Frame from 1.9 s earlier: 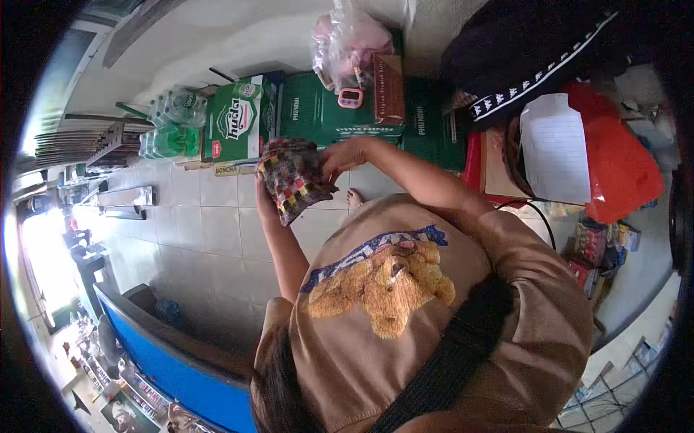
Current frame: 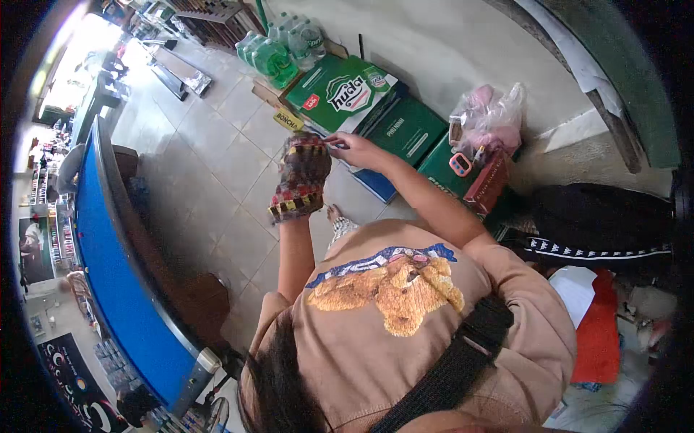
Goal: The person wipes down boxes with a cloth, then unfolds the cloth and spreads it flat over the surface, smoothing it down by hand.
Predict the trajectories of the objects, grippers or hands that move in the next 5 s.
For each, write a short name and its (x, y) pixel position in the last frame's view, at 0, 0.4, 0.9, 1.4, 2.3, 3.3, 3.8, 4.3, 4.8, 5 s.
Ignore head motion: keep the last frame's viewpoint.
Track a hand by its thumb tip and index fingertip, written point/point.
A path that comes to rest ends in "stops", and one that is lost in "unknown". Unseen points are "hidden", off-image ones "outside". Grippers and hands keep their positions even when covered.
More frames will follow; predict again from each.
multicolored checkered woven cloth: (301, 178) (261, 153) (247, 142) (250, 108) (355, 87) (353, 93) (329, 127) (354, 78) (331, 124) (335, 123)
left hand: (312, 164)/(309, 143) (271, 151)/(271, 141) (270, 138)/(271, 130) (286, 89)/(288, 84) (286, 78)/(287, 80) (343, 100)/(353, 99) (316, 127)/(323, 120) (349, 83)/(355, 81) (302, 103)/(318, 103) (231, 1)/outside
right hand: (330, 154)/(328, 138) (260, 149)/(248, 153) (251, 136)/(251, 130) (271, 104)/(263, 103) (357, 81)/(360, 74) (359, 90)/(358, 91) (330, 138)/(330, 135) (353, 77)/(355, 80) (324, 131)/(328, 130) (328, 129)/(331, 129)

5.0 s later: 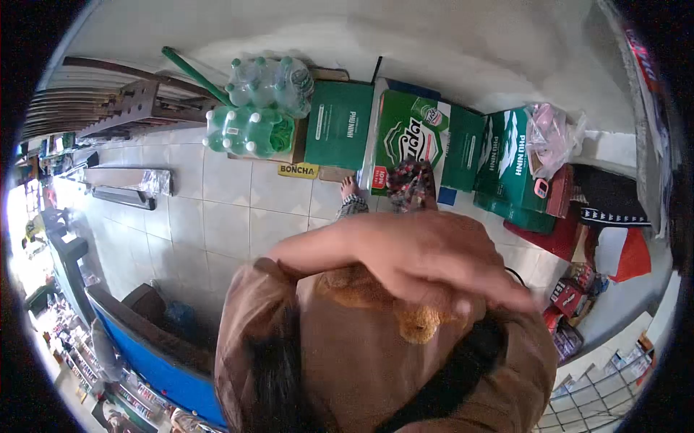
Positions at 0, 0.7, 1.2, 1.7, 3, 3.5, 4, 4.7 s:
multicolored checkered woven cloth: (411, 184) (421, 182) (425, 187) (422, 190) (335, 154) (329, 161) (288, 146) (313, 166)
left hand: (472, 294)/(522, 293) outside outside (479, 405)/outside (323, 151)/(324, 147) (333, 141)/(347, 143) (297, 116)/(312, 112) (307, 143)/(321, 138)
right hand: (411, 197)/(408, 191) (409, 182)/(403, 182) (416, 182)/(409, 182) (408, 172)/(401, 171) (313, 161)/(325, 136) (316, 183)/(304, 162) (374, 183)/(383, 171) (376, 185)/(396, 164)

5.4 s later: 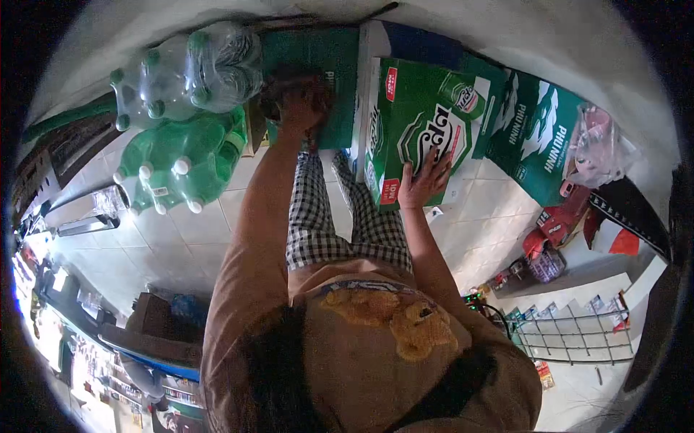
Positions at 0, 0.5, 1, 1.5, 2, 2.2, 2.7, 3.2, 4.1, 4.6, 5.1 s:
multicolored checkered woven cloth: (297, 97) (312, 78) (299, 130) (293, 77) (334, 158) (397, 129) (440, 122) (430, 187) (410, 216) (415, 313) (346, 395)
left hand: (319, 100)/(312, 86) (328, 92)/(329, 78) (311, 135)/(308, 118) (313, 85)/(305, 68) (333, 165)/(339, 150) (394, 181)/(415, 166) (429, 141)/(456, 132) (428, 204)/(447, 199) (388, 223)/(407, 207) (421, 353)/(433, 323) (338, 429)/(328, 417)
right hand: (408, 162)/(436, 147) (410, 161)/(435, 146) (410, 162)/(435, 147) (411, 163)/(435, 149) (409, 174)/(440, 156) (432, 196)/(465, 177) (429, 210)/(460, 185) (439, 213)/(451, 187) (429, 225)/(444, 194) (453, 276)/(416, 264) (425, 389)/(423, 362)

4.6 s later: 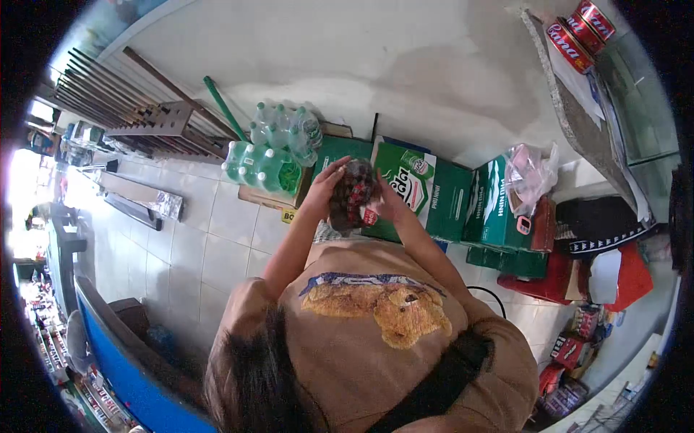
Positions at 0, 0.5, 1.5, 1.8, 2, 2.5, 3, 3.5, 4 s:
multicolored checkered woven cloth: (352, 195) (300, 169) (306, 220) (343, 246) (403, 267) (409, 243) (386, 182) (390, 171) (435, 195)
left hand: (343, 169)/(352, 159) (288, 159)/(292, 148) (300, 211)/(305, 202) (335, 204)/(329, 208) (364, 210)/(349, 211) (399, 225)/(419, 221) (389, 161)/(411, 167) (384, 136)/(408, 141) (380, 160)/(392, 154)
right hand: (373, 173)/(357, 173) (337, 147)/(338, 139) (297, 233)/(320, 209) (365, 263)/(376, 243) (414, 256)/(417, 241) (378, 268)/(378, 249) (385, 243)/(372, 220) (412, 242)/(402, 220) (506, 200)/(505, 197)

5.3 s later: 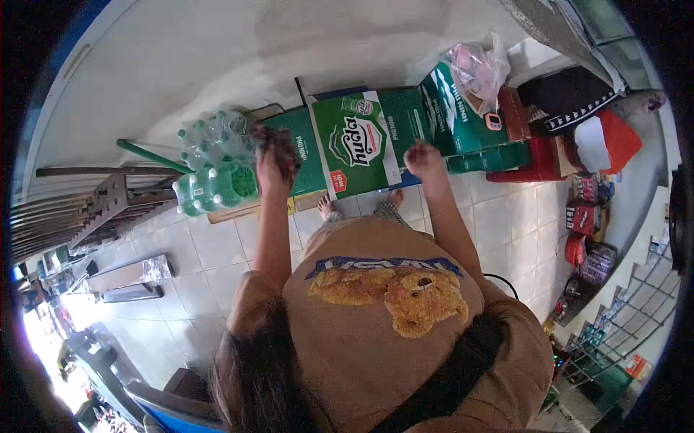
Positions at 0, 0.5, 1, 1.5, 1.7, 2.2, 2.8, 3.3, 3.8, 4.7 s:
multicolored checkered woven cloth: (280, 154) (399, 175) (414, 178) (401, 163) (395, 131) (371, 164) (355, 150) (360, 157) (339, 112) (345, 112)
left hand: (274, 147)/(275, 138) (395, 174)/(393, 165) (400, 188)/(393, 176) (361, 169)/(358, 161) (353, 143)/(351, 134) (343, 188)/(344, 180) (353, 169)/(356, 152) (358, 186)/(361, 166) (332, 132)/(337, 119) (344, 135)/(352, 124)
right hand: (423, 141)/(419, 141) (402, 171)/(412, 132) (430, 168)/(421, 159) (432, 131)/(429, 127) (429, 112)/(428, 106) (405, 176)/(404, 170) (383, 159)/(375, 142) (386, 184)/(375, 161) (365, 136)/(357, 123) (374, 127)/(366, 115)

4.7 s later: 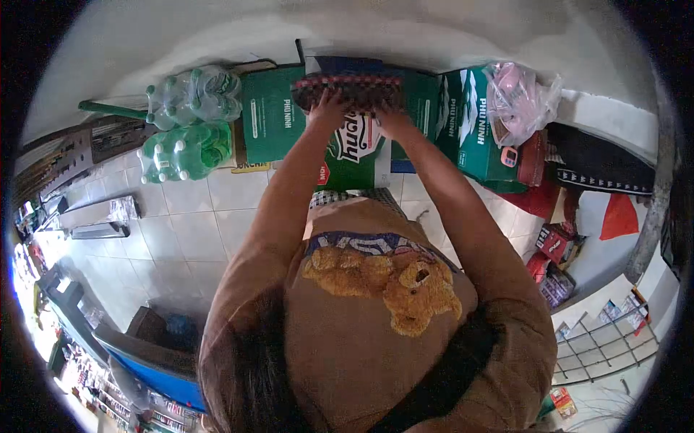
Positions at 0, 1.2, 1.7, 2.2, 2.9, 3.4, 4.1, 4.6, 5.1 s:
multicolored checkered woven cloth: (348, 93) (349, 105) (344, 178) (381, 197) (416, 237) (385, 220) (435, 223) (453, 252) (439, 230)
left hand: (339, 120)/(352, 107) (344, 130)/(354, 116) (347, 184)/(352, 176) (389, 182)/(384, 175) (399, 238)/(401, 210) (324, 199)/(330, 185) (386, 218)/(384, 209) (433, 250)/(436, 230) (406, 217)/(408, 209)
right hand: (377, 123)/(372, 104) (373, 141)/(374, 118) (368, 188)/(368, 173) (395, 195)/(393, 177) (410, 252)/(403, 228) (420, 243)/(423, 220) (455, 232)/(457, 220) (458, 259)/(453, 237) (451, 254)/(456, 238)

